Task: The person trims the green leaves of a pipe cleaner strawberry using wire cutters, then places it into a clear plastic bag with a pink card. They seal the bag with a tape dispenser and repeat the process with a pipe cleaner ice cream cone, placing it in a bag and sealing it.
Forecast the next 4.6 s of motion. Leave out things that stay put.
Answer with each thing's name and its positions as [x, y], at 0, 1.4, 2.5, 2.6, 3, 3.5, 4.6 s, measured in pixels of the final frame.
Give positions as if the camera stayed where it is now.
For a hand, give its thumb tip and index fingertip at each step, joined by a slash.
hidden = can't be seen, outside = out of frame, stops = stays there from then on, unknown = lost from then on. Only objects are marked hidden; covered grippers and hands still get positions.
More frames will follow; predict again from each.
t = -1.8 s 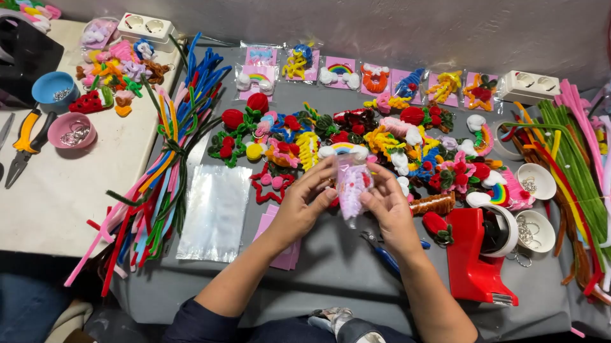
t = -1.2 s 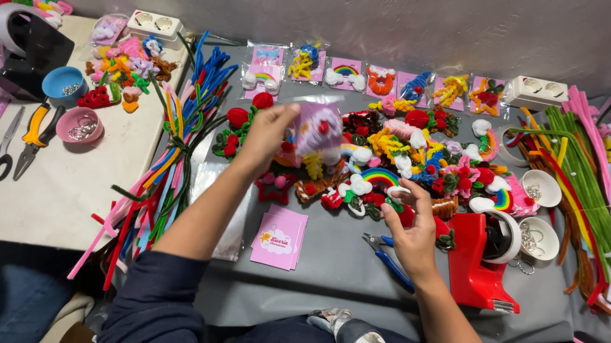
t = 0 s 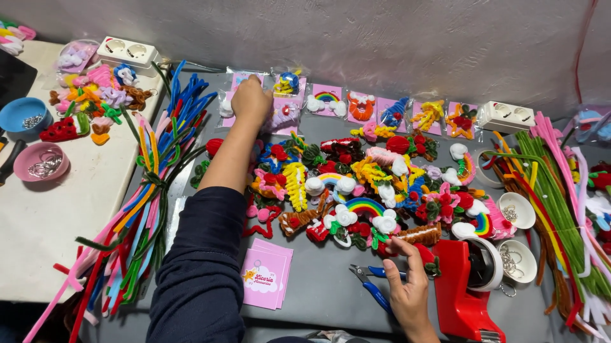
bagged lavender pipe cleaner ice cream: [283, 114] [278, 129] stops
clear plastic bag: hidden [202, 250] [203, 247] [219, 246] [274, 238] [302, 240] [316, 278]
pink logo card: [262, 277] [262, 277] [269, 274] [275, 266] [370, 203] [330, 225] [315, 282]
left hand: [269, 91]/[258, 86] [177, 243]/[169, 233] [186, 250]/[171, 235] [197, 252]/[184, 237] [259, 258]/[257, 241] [285, 255]/[282, 237] [317, 266]/[322, 252]
right hand: [388, 260]/[393, 239] [279, 280]/[285, 257] [292, 258]/[291, 258] [302, 257]/[299, 255] [402, 216]/[412, 207] [371, 220]/[369, 210] [335, 269]/[324, 260]

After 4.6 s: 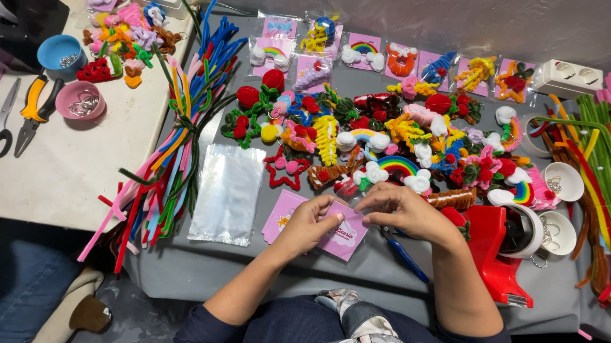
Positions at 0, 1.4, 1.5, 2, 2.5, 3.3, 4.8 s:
clear plastic bag: [343, 227] [345, 217] [346, 218] [362, 232] stops
pink logo card: [342, 230] [342, 221] [342, 222] [365, 238] stops
red pipe cleaner strawberry with green leaves: [248, 98] [248, 98] [248, 98] [256, 95] [313, 120] [356, 178] [354, 204]
left hand: [344, 216]/[350, 203] [250, 104]/[251, 92] [247, 99]/[247, 82] [253, 105]/[252, 83] [310, 115]/[313, 103] [344, 165]/[358, 164] [347, 194]/[355, 185]
right hand: [363, 219]/[353, 210] [379, 190]/[369, 179] [378, 190]/[368, 179] [379, 191]/[371, 176] [384, 182]/[385, 169] [372, 171]/[372, 163] [369, 201]/[367, 204]

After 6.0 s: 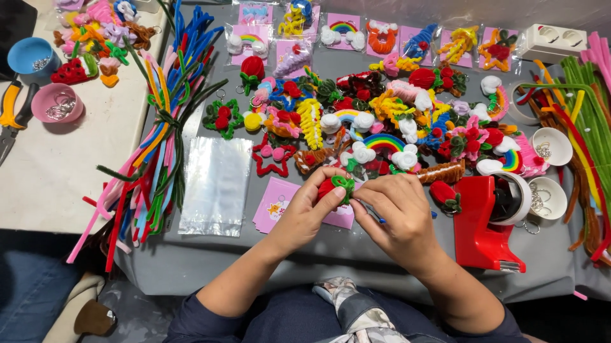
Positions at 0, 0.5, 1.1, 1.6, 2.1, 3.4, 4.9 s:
left hand: [343, 188]/[350, 173] [343, 193]/[354, 181] [325, 184]/[341, 177] [337, 208]/[337, 189] [346, 211]/[340, 186] [349, 207]/[341, 187] [351, 209]/[341, 188]
right hand: [353, 198]/[352, 195] [359, 199]/[360, 203] [382, 206]/[384, 187] [403, 250]/[404, 205] [397, 235]/[413, 193] [383, 224]/[402, 196] [385, 232]/[402, 196]

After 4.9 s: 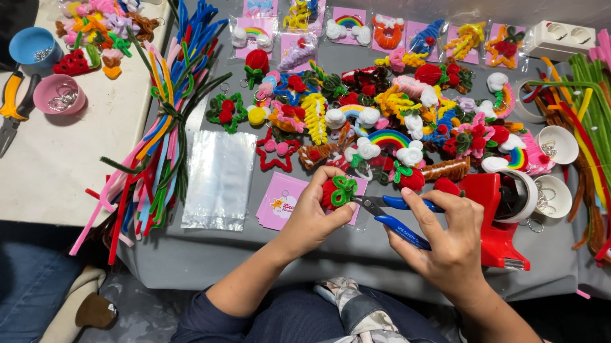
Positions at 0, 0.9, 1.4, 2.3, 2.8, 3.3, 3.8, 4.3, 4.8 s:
right hand: [390, 228]/[408, 192] [390, 225]/[408, 198] [388, 227]/[402, 193] [390, 227]/[406, 192] [391, 224]/[408, 195] [388, 231]/[380, 205] [389, 235]/[383, 204] [388, 228]/[409, 194] [390, 223]/[412, 199]

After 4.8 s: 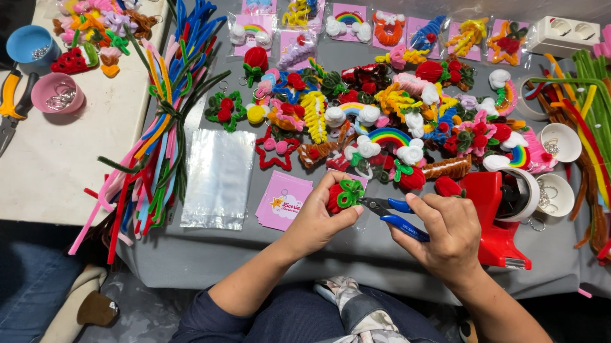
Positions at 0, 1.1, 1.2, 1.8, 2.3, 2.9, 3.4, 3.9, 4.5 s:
pink logo card: [358, 191] [358, 191] [358, 191] [358, 191] [358, 191] [358, 191] [358, 191] [342, 197] [348, 201]
red pipe cleaner strawberry with green leaves: [345, 195] [340, 195] [341, 197] [354, 209] [359, 204] [353, 199] [382, 159] [387, 150] [410, 154]
left hand: [361, 208]/[354, 188] [356, 207]/[350, 190] [356, 214]/[350, 192] [358, 215]/[357, 196] [362, 213]/[361, 188] [360, 220]/[362, 184] [347, 161]/[345, 140] [337, 152]/[343, 137] [346, 166]/[351, 164]
right hand: [390, 222]/[412, 197] [400, 229]/[418, 200] [401, 231]/[422, 204] [400, 227]/[410, 194] [376, 203]/[368, 190] [393, 184]/[386, 177] [408, 157]/[403, 155] [410, 147]/[407, 150] [423, 151]/[425, 161]

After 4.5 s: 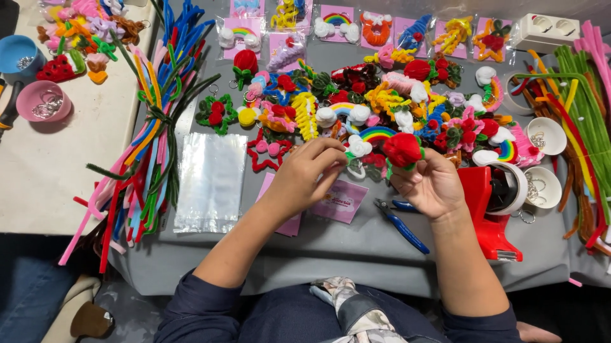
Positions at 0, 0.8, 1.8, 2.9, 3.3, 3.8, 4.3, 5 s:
clear plastic bag: [339, 196] [344, 198] [340, 179] stops
pink logo card: [339, 200] [344, 200] [327, 184] stops
red pipe cleaner strawberry with green leaves: [402, 152] [406, 155] [399, 154] [368, 198] [370, 202] [370, 203] [371, 205] [360, 200]
blue-handled wire cutters: [397, 215] [397, 215] [397, 215] [436, 218] [428, 217] [425, 218] [426, 219] [436, 222]
left hand: [339, 166]/[343, 164] [348, 169]/[353, 168] [353, 147]/[354, 115] [364, 213]/[373, 184] [364, 220]/[375, 187] [366, 222]/[376, 189] [371, 224]/[378, 193] [372, 218]/[376, 187]
right hand: [415, 149]/[416, 159] [417, 155]/[417, 164] [402, 158]/[398, 161] [437, 244]/[450, 201] [431, 239]/[440, 199] [427, 243]/[440, 201] [424, 244]/[444, 206] [433, 240]/[422, 213]

